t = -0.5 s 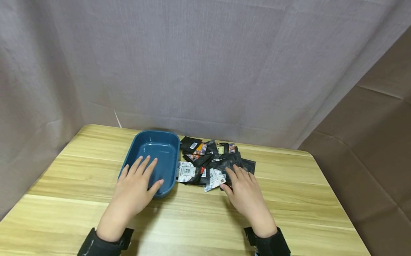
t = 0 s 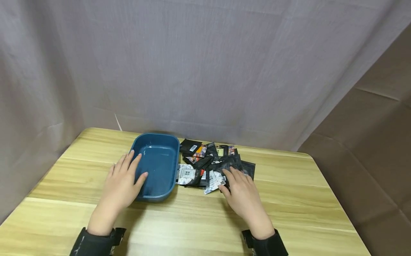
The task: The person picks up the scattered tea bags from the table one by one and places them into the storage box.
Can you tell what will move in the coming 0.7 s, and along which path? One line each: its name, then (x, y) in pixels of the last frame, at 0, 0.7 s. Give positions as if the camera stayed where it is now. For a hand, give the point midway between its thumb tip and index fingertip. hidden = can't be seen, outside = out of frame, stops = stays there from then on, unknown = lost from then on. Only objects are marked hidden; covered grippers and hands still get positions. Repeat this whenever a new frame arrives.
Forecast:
left hand: (152, 164) (129, 160)
right hand: (227, 177) (210, 160)

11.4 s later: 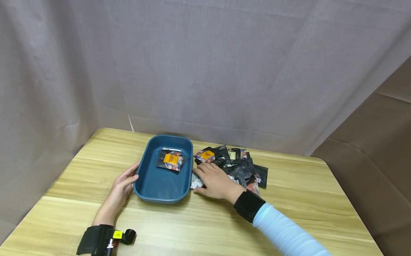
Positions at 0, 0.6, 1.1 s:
white patterned tea bag: (198, 181) (201, 187) (201, 171)
right hand: (200, 179) (206, 188) (206, 175)

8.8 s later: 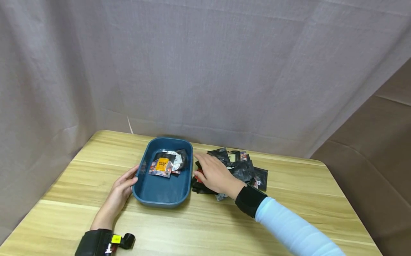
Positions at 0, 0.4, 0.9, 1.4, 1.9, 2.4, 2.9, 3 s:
red and black tea bag: (199, 175) (202, 176) (201, 177) (202, 178) (203, 173) (212, 167) (205, 159) (203, 157)

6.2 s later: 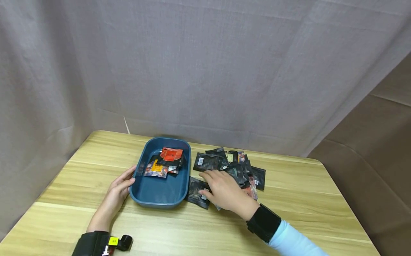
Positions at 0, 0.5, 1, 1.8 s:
black tea bag with barcode: (198, 193) (198, 192) (198, 192) (207, 176)
right hand: (206, 182) (203, 193) (203, 194) (215, 180)

